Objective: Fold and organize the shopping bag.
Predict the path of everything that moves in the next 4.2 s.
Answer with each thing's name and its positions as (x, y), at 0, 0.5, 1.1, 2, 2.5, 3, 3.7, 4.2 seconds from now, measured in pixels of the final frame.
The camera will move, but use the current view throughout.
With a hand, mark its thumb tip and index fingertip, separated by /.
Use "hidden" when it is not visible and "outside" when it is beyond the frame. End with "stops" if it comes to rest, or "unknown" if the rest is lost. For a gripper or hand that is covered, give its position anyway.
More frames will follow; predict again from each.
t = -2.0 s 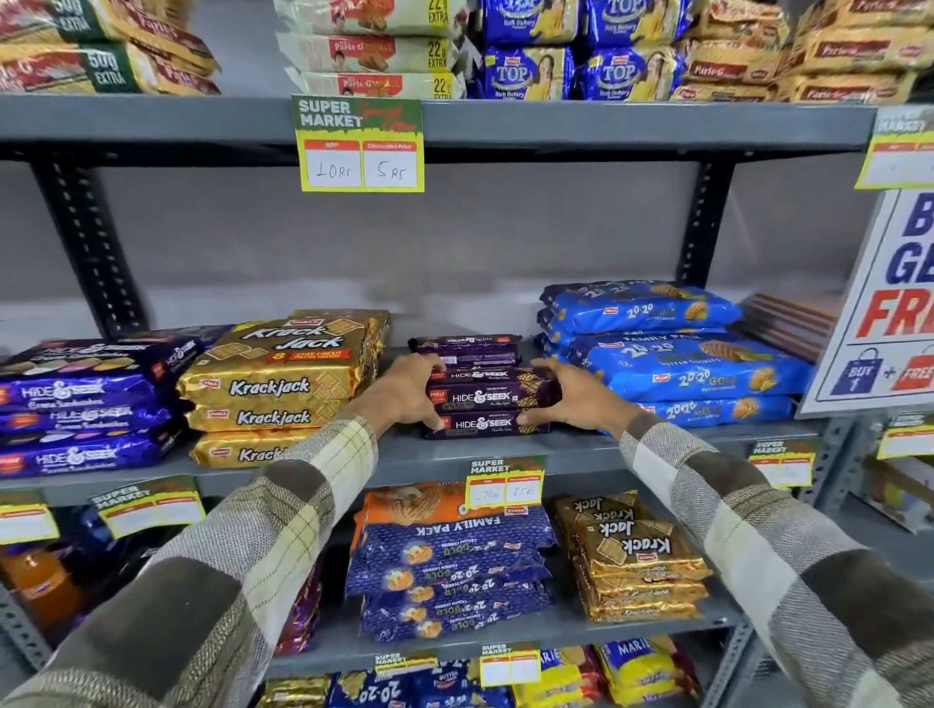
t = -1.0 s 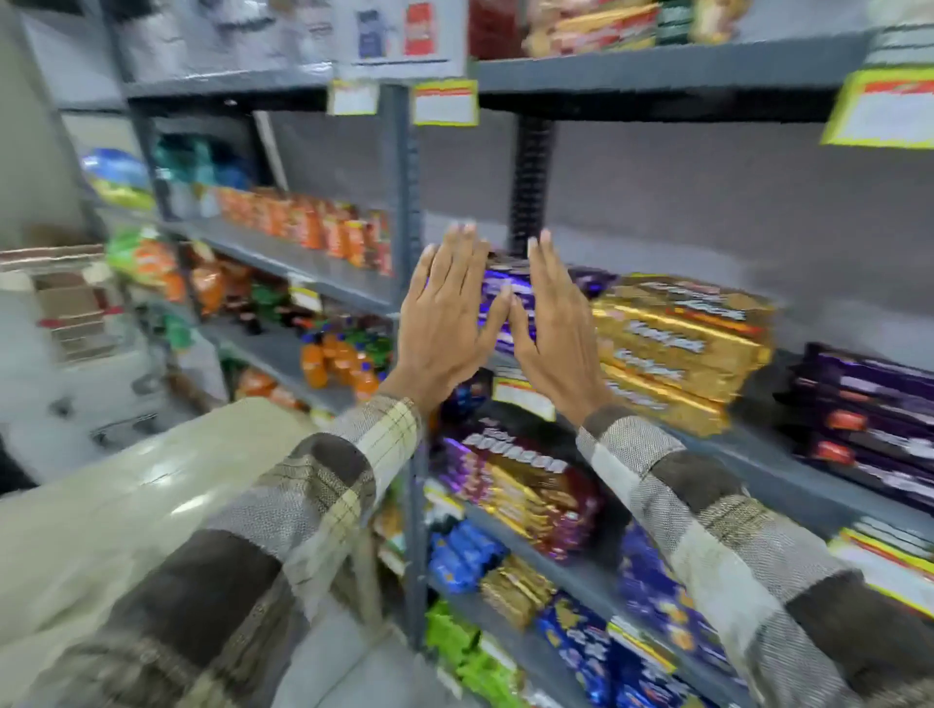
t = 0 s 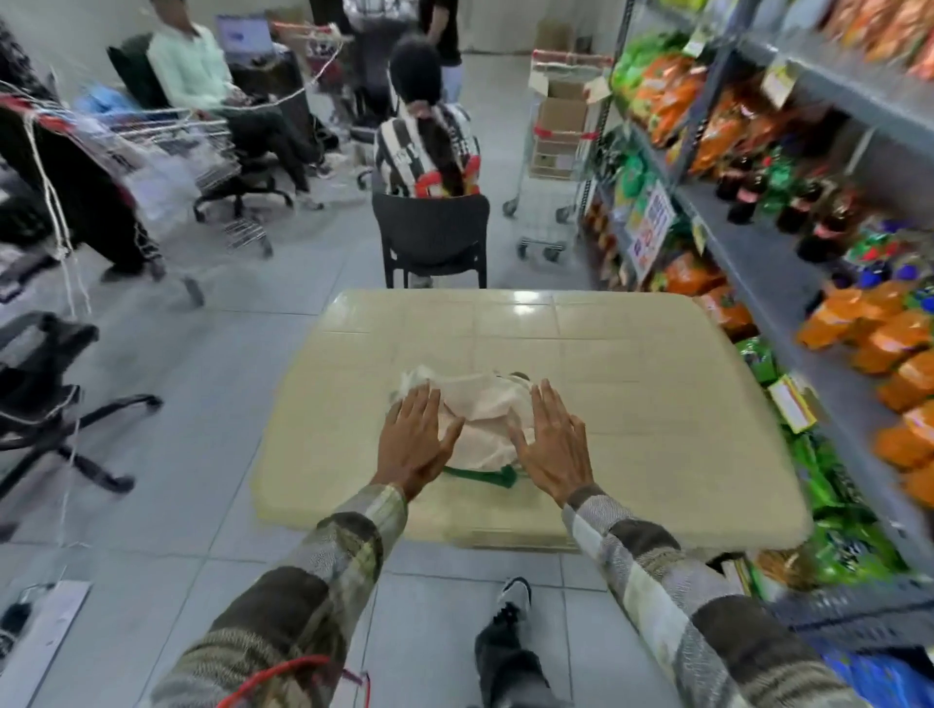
cream cloth shopping bag with green handles: (473, 420) (471, 410) (472, 418) (489, 409) (494, 370) (490, 369) (474, 356) (471, 360)
left hand: (459, 416)/(433, 385) (406, 394)/(394, 384) (417, 395)/(401, 396) (428, 371)/(420, 369) (397, 355)/(393, 348) (382, 359)/(389, 340) (364, 346)/(372, 331) (379, 341)/(376, 340)
right hand: (511, 419)/(537, 385) (526, 405)/(551, 386) (529, 408)/(547, 399) (566, 399)/(575, 391) (609, 400)/(606, 393) (608, 381)/(602, 368) (590, 355)/(581, 341) (584, 333)/(575, 325)

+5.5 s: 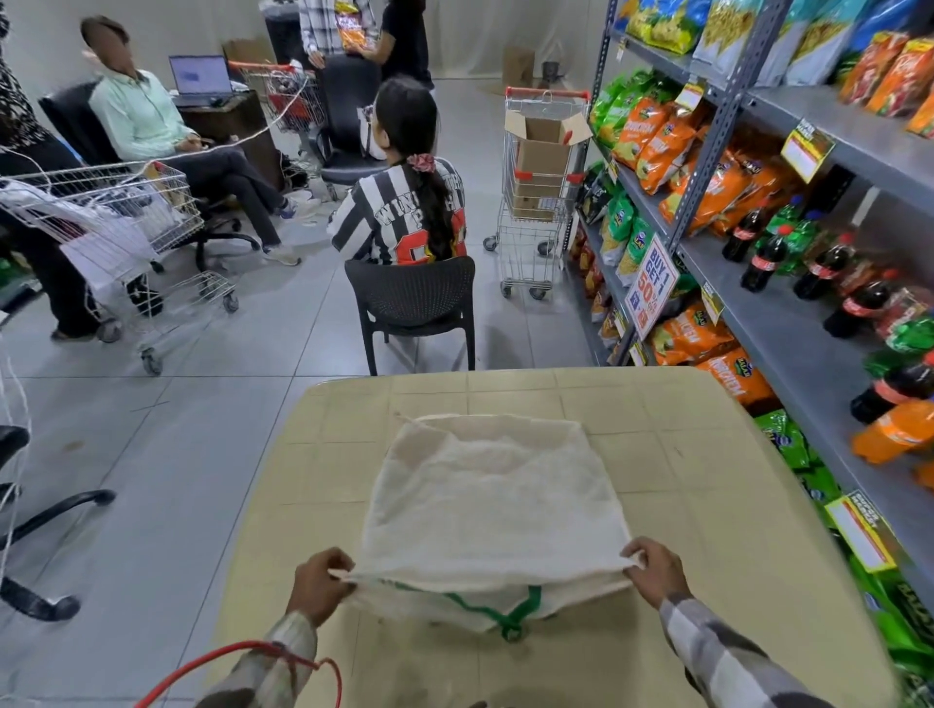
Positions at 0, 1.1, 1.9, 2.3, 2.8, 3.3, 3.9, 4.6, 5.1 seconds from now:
cream cloth shopping bag with green handles: (493, 518) (492, 534) (494, 511) (503, 492) (494, 493) (439, 479) (427, 481) (426, 489) (451, 457)
left hand: (351, 594)/(352, 582) (348, 624)/(354, 619) (373, 495)/(370, 508) (400, 444)/(386, 431) (443, 522)/(445, 502) (382, 472)/(412, 484) (371, 493)/(376, 465) (403, 508)/(408, 482) (446, 481)/(435, 449)
right hand: (635, 577)/(627, 565) (650, 619)/(614, 606) (619, 505)/(620, 506) (600, 453)/(613, 455) (572, 481)/(590, 477) (399, 480)/(403, 459) (418, 516)/(412, 479) (441, 513)/(444, 480) (472, 468)/(476, 440)

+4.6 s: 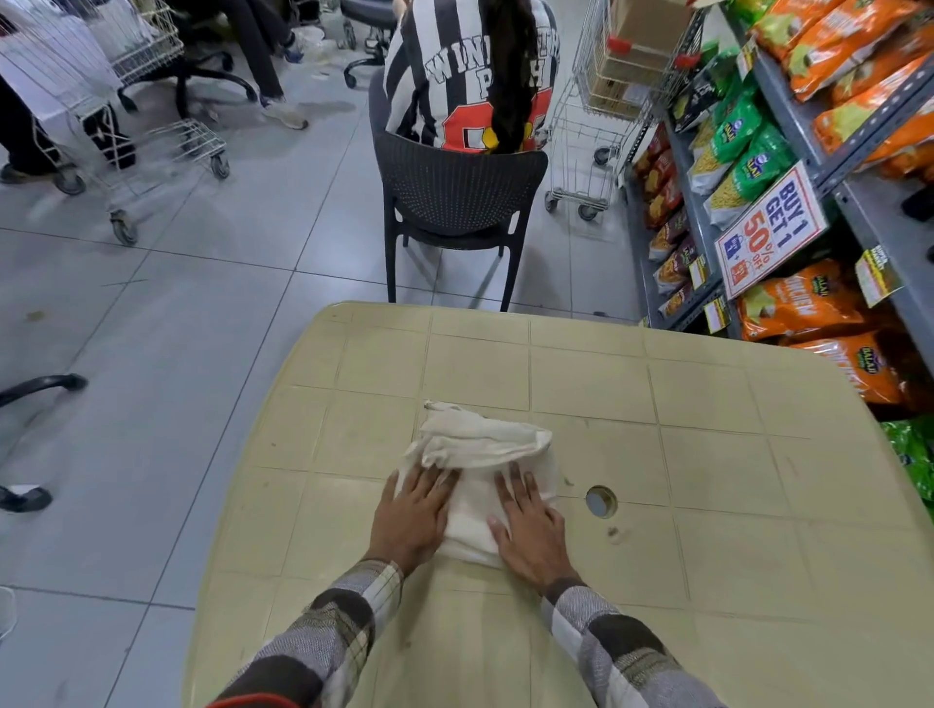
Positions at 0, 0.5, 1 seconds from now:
cream cloth shopping bag with green handles: (476, 477) (510, 438) (539, 375)
left hand: (446, 501)/(452, 464) (502, 470)/(488, 422) (525, 401)/(523, 368)
right hand: (494, 513)/(500, 468) (537, 456)/(544, 418) (563, 394)/(566, 363)

